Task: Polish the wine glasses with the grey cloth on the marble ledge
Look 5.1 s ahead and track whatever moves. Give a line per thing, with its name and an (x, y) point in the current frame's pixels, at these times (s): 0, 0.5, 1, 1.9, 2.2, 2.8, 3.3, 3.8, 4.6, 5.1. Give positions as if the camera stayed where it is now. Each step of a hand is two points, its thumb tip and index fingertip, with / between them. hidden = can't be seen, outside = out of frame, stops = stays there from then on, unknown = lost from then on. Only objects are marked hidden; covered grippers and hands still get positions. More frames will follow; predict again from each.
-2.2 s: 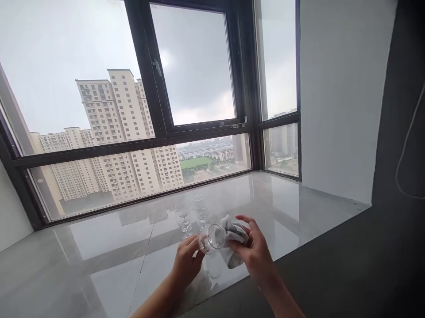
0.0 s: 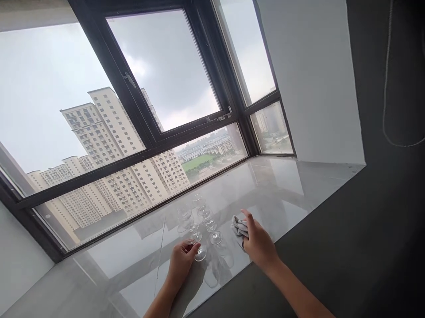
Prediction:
clear wine glass: (195, 243) (124, 251) (118, 252) stops
clear wine glass: (186, 228) (186, 228) (186, 228) (149, 269) (115, 282) (115, 270) (111, 268) (110, 265) (110, 269) (110, 269)
clear wine glass: (213, 231) (213, 231) (213, 231) (213, 231) (213, 231) (213, 231) (213, 231) (213, 231) (212, 230) (162, 260)
left hand: (201, 241)/(199, 250) (137, 254)/(132, 265) (147, 271)/(141, 283) (161, 270)/(163, 273) (129, 283)/(131, 278) (128, 279)/(133, 271) (125, 273)/(128, 271) (117, 278)/(115, 281) (221, 240)/(218, 237) (170, 271)/(172, 272)

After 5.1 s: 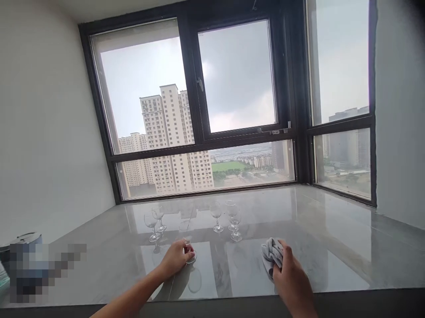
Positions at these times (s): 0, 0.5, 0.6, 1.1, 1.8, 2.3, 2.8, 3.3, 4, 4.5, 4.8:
clear wine glass: (188, 241) (140, 241) stops
clear wine glass: (216, 216) (216, 216) (216, 216) (216, 216) (207, 217) (171, 218) stops
clear wine glass: (235, 225) (235, 225) (235, 225) (235, 225) (235, 225) (235, 225) (235, 225) (212, 226) (169, 228) stops
left hand: (191, 254)/(191, 255) (147, 251)/(146, 253) (146, 249)/(143, 251) (192, 250)/(193, 251) (207, 224)/(208, 226) (175, 226)/(174, 225) (226, 236)/(223, 228) (215, 235)/(215, 238) (172, 237)/(169, 240) (237, 237)/(236, 231) (239, 236)/(240, 232)

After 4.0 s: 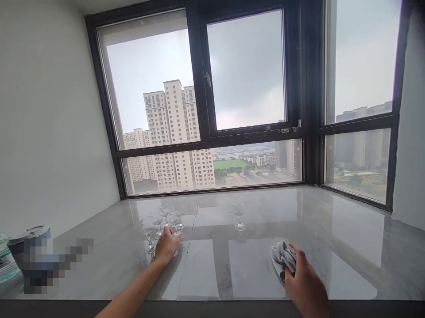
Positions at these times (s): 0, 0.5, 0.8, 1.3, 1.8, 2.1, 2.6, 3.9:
grey cloth: (283, 259) (285, 259) (285, 260) (268, 252) (248, 250) (250, 250) (249, 250) (258, 237)
clear wine glass: (239, 215) (239, 215) (241, 217) (203, 231) (194, 235) (181, 249) (184, 239) (237, 247)
left hand: (178, 233)/(175, 236) (245, 237)/(244, 229) (247, 235)/(248, 231) (210, 251)/(213, 251) (200, 252)/(202, 256) (180, 259)/(183, 259) (180, 256)/(186, 259) (229, 248)/(229, 247)
right hand: (288, 262)/(287, 246) (289, 262)/(290, 246) (289, 261)/(290, 246) (269, 253)/(273, 237) (252, 252)/(252, 236) (252, 249)/(253, 236) (252, 250)/(253, 237) (258, 238)/(265, 227)

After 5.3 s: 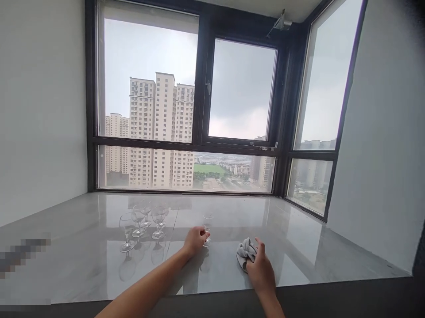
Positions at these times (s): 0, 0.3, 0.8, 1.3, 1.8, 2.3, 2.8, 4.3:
grey cloth: (246, 254) (246, 253) (246, 252) (241, 251) (241, 251) (240, 248) (248, 241) (244, 245)
clear wine glass: (157, 223) (157, 223) (157, 223) (156, 223) (178, 228) (223, 234) (233, 252) (210, 232)
clear wine glass: (208, 228) (223, 217) stops
left hand: (209, 233)/(207, 240) (222, 224)/(222, 226) (188, 231)/(188, 226) (159, 225)/(151, 219) (181, 231)/(181, 232) (214, 244)/(216, 241) (220, 253)/(223, 254) (218, 239)/(213, 239)
right hand: (253, 259)/(254, 238) (254, 259)/(253, 239) (251, 255)/(252, 238) (243, 258)/(241, 238) (247, 257)/(243, 237) (242, 253)/(243, 240) (248, 243)/(252, 234) (242, 245)/(250, 236)

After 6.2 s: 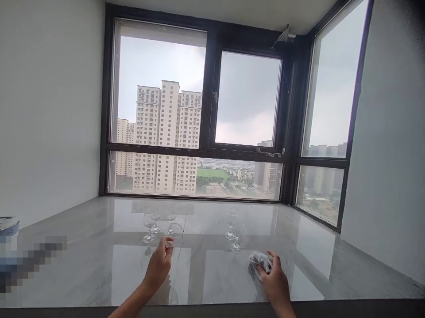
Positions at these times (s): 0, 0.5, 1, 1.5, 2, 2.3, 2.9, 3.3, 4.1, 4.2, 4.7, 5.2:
grey cloth: (260, 263) (252, 265) (247, 256) (246, 266) (261, 255) (255, 265) (263, 267) (269, 273) (285, 275) (285, 276) (282, 278) (283, 282)
clear wine glass: hidden (231, 244) (237, 257) (230, 249) (240, 259) (242, 268) (241, 265) (227, 251) (242, 246) stops
right hand: (260, 262)/(266, 253) (251, 265)/(257, 251) (254, 261)/(251, 242) (248, 260)/(254, 246) (260, 256)/(263, 239) (255, 269)/(255, 244) (267, 258)/(270, 250) (271, 268)/(277, 261) (288, 272)/(295, 264) (288, 272)/(296, 264) (285, 272)/(294, 266) (286, 275)/(294, 269)

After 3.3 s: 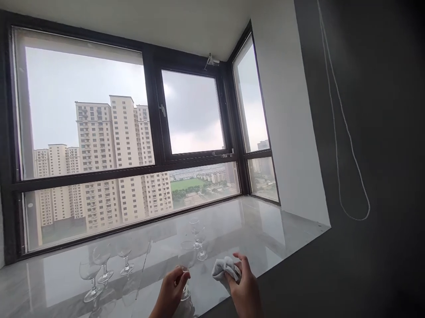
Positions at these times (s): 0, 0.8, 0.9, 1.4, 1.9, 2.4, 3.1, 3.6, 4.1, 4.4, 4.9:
grey cloth: (225, 271) (239, 266) (239, 267) (238, 270) (239, 274) (229, 280) (218, 289) (219, 289) (215, 302) (219, 299) (219, 280)
clear wine glass: (90, 277) (90, 277) (90, 277) (90, 277) (90, 277) (87, 281) (186, 295) (206, 295) (207, 303) (208, 299) (183, 276)
clear wine glass: (186, 268) (206, 253) stops
left hand: (191, 272)/(188, 285) (211, 258)/(209, 262) (209, 261)/(208, 260) (209, 263)/(209, 264) (198, 262)/(199, 258) (100, 271)/(77, 271) (168, 306)/(176, 295) (194, 300)/(200, 293) (196, 302)/(203, 295) (197, 300)/(202, 301) (185, 278)/(188, 287)
right hand: (225, 266)/(232, 255) (240, 261)/(247, 251) (240, 261)/(248, 250) (237, 263)/(247, 253) (238, 265)/(248, 255) (228, 269)/(239, 259) (217, 280)/(227, 264) (214, 286)/(222, 268) (212, 303)/(213, 274) (214, 291)/(217, 267) (216, 275)/(225, 264)

